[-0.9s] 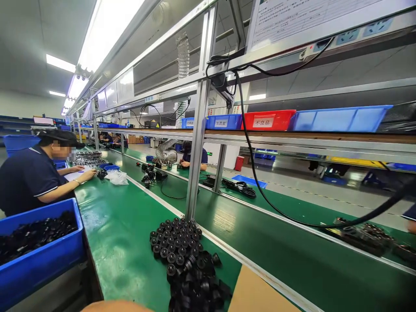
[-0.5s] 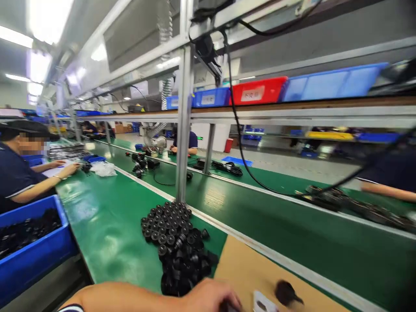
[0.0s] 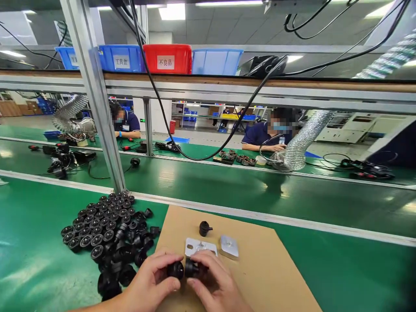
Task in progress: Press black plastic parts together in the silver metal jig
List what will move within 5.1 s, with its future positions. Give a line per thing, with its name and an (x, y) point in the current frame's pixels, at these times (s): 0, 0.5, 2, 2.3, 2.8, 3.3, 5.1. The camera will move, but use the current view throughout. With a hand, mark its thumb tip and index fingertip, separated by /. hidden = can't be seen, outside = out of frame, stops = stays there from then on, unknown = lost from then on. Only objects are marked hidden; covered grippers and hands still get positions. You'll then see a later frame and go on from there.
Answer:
black plastic round cap: (176, 270) (176, 271) (177, 277) (176, 276) (179, 271) (185, 242) (188, 229)
black plastic socket body with stem: (193, 269) (188, 273) (189, 280) (187, 277) (190, 274) (195, 245) (189, 225)
left hand: (180, 283)/(185, 259) (179, 281)/(185, 258) (179, 289)/(181, 265) (179, 289)/(184, 265) (176, 279)/(182, 257) (153, 233)/(163, 219) (171, 293)/(176, 270)
right hand: (193, 278)/(190, 262) (189, 284)/(183, 266) (188, 292)/(193, 286) (192, 286)/(183, 276) (190, 286)/(188, 268) (193, 251)/(191, 240) unknown

